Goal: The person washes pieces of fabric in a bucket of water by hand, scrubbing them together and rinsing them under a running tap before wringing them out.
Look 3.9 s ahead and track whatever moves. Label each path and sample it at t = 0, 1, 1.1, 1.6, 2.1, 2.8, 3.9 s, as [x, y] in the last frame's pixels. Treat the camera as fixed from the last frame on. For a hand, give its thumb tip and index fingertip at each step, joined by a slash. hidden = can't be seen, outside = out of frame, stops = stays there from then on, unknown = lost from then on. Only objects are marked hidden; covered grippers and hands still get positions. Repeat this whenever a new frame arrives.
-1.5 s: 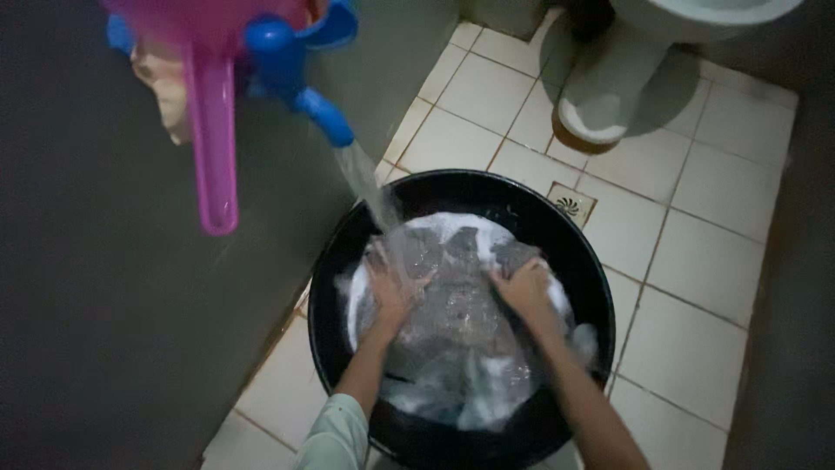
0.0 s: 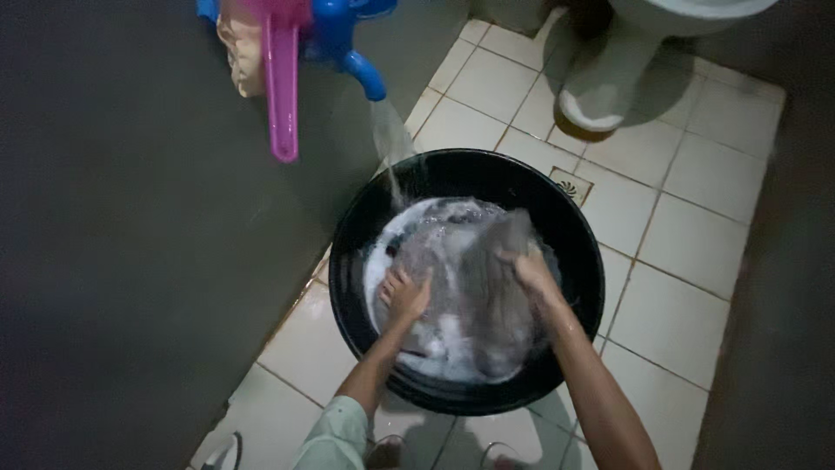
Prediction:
red patterned mat with gray backing: [470, 285] [458, 291] [453, 294] [451, 262] [444, 266] [475, 292] [463, 294]
left hand: [433, 278]/[398, 267] [393, 249]/[398, 257] [399, 258]/[382, 265] [414, 253]/[379, 241] [407, 253]/[403, 251] [449, 288]/[418, 252] [369, 122]/[393, 143]
right hand: [498, 255]/[495, 251] [501, 267]/[507, 268] [504, 286]/[514, 286] [435, 242]/[452, 209] [415, 234]/[424, 229] [444, 122]/[446, 99] [415, 12]/outside

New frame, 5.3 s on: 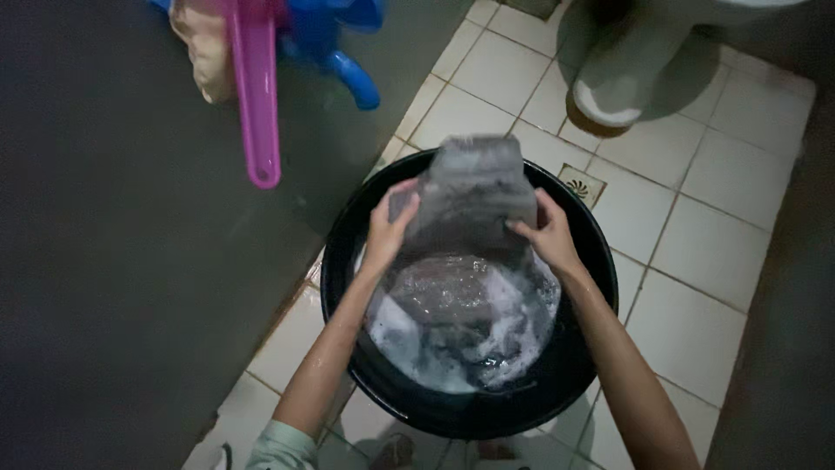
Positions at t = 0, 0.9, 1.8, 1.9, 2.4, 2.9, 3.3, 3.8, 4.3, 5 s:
red patterned mat with gray backing: [461, 235] [455, 267] [450, 298] [451, 301] [447, 300] [447, 286] [455, 307] [451, 301] [453, 274] [443, 245]
left hand: [413, 202]/[413, 191] [446, 268]/[425, 245] [434, 349]/[436, 343] [433, 368]/[437, 349] [444, 279]/[429, 244] [446, 254]/[429, 241] [447, 329]/[425, 285] [387, 283]/[384, 292] [443, 305]/[403, 254] [431, 243]/[429, 239]
right hand: [512, 223]/[517, 200] [465, 263]/[484, 237] [484, 327]/[481, 322] [490, 344]/[496, 338] [450, 277]/[467, 244] [454, 244]/[460, 236] [473, 341]/[481, 285] [530, 282]/[530, 280] [477, 288]/[504, 246] [454, 239]/[466, 211]

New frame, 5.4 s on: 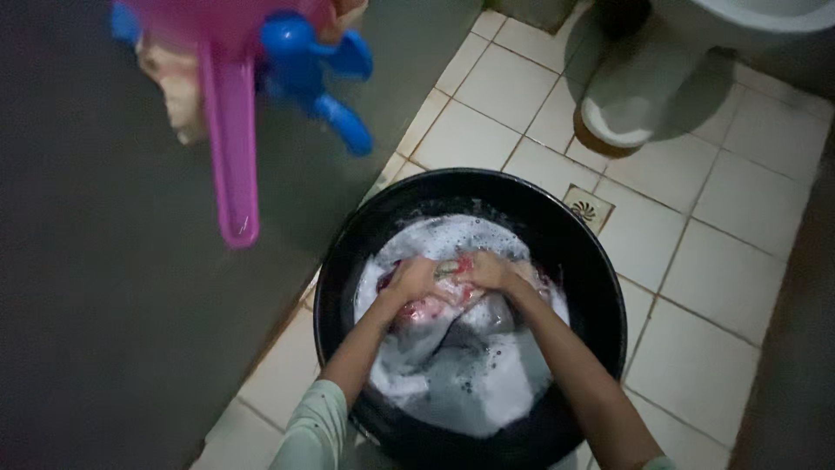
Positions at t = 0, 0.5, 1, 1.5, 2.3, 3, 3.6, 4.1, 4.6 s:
red patterned mat with gray backing: [453, 295] [451, 308] [446, 290] [452, 306] [457, 285] [449, 276] [458, 273] [442, 271] [451, 251]
left hand: [449, 300]/[438, 272] [447, 288]/[411, 261] [441, 246]/[430, 244] [459, 390]/[455, 320] [404, 250]/[407, 248] [438, 243]/[425, 230] [444, 275]/[406, 244] [433, 236]/[424, 240] [425, 277]/[402, 282]
right hand: [453, 279]/[458, 268] [473, 291]/[500, 256] [467, 258]/[480, 262] [486, 343]/[477, 313] [517, 222]/[529, 222] [449, 243]/[462, 225] [481, 256]/[517, 235] [446, 229]/[462, 225] [470, 253]/[485, 267]

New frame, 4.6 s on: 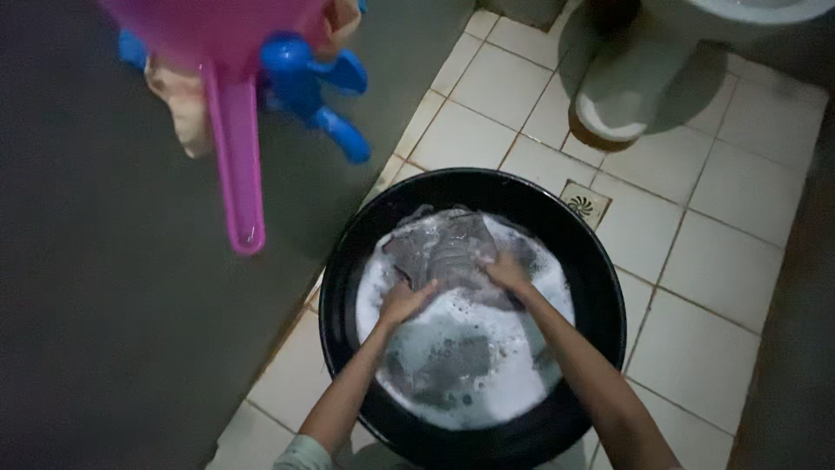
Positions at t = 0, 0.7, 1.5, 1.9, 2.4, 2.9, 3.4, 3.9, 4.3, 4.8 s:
red patterned mat with gray backing: [454, 258] [474, 225] [459, 274] [451, 281] [453, 285] [474, 268] [458, 291] [457, 269] [460, 271] [468, 282]
left hand: [430, 284]/[407, 290] [377, 246]/[377, 246] [443, 270]/[390, 244] [437, 246]/[413, 235] [437, 282]/[397, 270] [448, 281]/[471, 284] [423, 281]/[423, 281] [443, 249]/[409, 231] [437, 238]/[428, 235] [461, 286]/[431, 266]
right hand: [473, 259]/[488, 273] [549, 226]/[549, 219] [463, 274]/[520, 245] [451, 249]/[483, 227] [482, 281]/[500, 291] [471, 244]/[471, 231] [495, 289]/[508, 282] [456, 246]/[479, 222] [474, 226]/[488, 230] [493, 281]/[509, 284]

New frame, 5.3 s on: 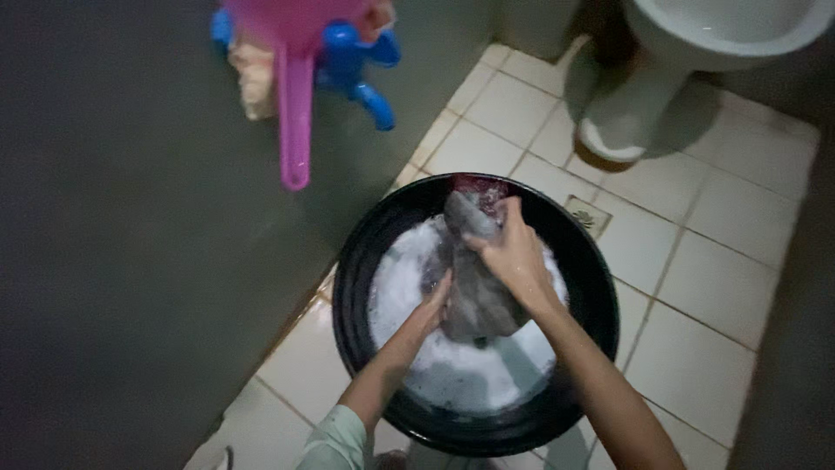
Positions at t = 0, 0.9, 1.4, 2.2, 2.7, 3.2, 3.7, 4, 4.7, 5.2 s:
red patterned mat with gray backing: [480, 268] [465, 270] [462, 275] [461, 297] [467, 265] [464, 269] [481, 225] [478, 242] [474, 292] [478, 281]
left hand: [451, 268]/[468, 279] [453, 256]/[433, 222] [447, 251]/[429, 240] [432, 313]/[411, 305] [466, 269]/[443, 232] [449, 241]/[424, 238] [432, 177]/[457, 186] [433, 211]/[434, 210] [413, 262]/[412, 271] [474, 250]/[453, 218]
right hand: [465, 236]/[495, 210] [465, 253]/[488, 227] [475, 254]/[485, 241] [494, 356]/[502, 327] [477, 263]/[517, 252] [473, 253]/[472, 245] [512, 227]/[510, 206] [525, 269]/[523, 250] [520, 269]/[523, 263] [489, 256]/[526, 239]

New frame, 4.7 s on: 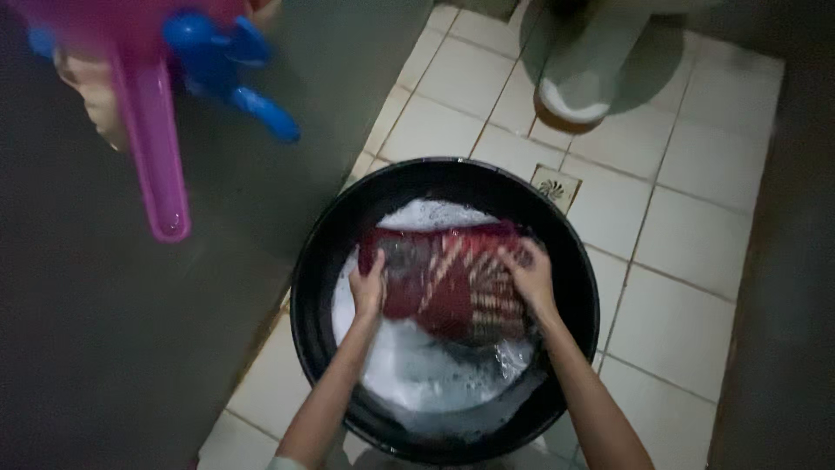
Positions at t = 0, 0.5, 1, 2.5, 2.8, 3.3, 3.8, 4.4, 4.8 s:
red patterned mat with gray backing: [450, 281] [453, 268] [451, 266] [436, 285] [442, 283] [439, 275] [472, 176] [452, 215] [449, 282]
left hand: [383, 255]/[384, 265] [445, 237]/[419, 205] [417, 222]/[397, 218] [402, 246]/[376, 233] [408, 245]/[394, 228] [380, 237]/[377, 236] [394, 117]/[369, 92] [367, 171]/[360, 152] [386, 249]/[380, 250]
right hand: [495, 253]/[499, 245] [463, 239]/[501, 217] [487, 238]/[493, 219] [454, 259]/[482, 234] [454, 247]/[473, 227] [463, 218]/[474, 219] [545, 98]/[579, 95] [521, 148]/[535, 139] [484, 243]/[499, 237]

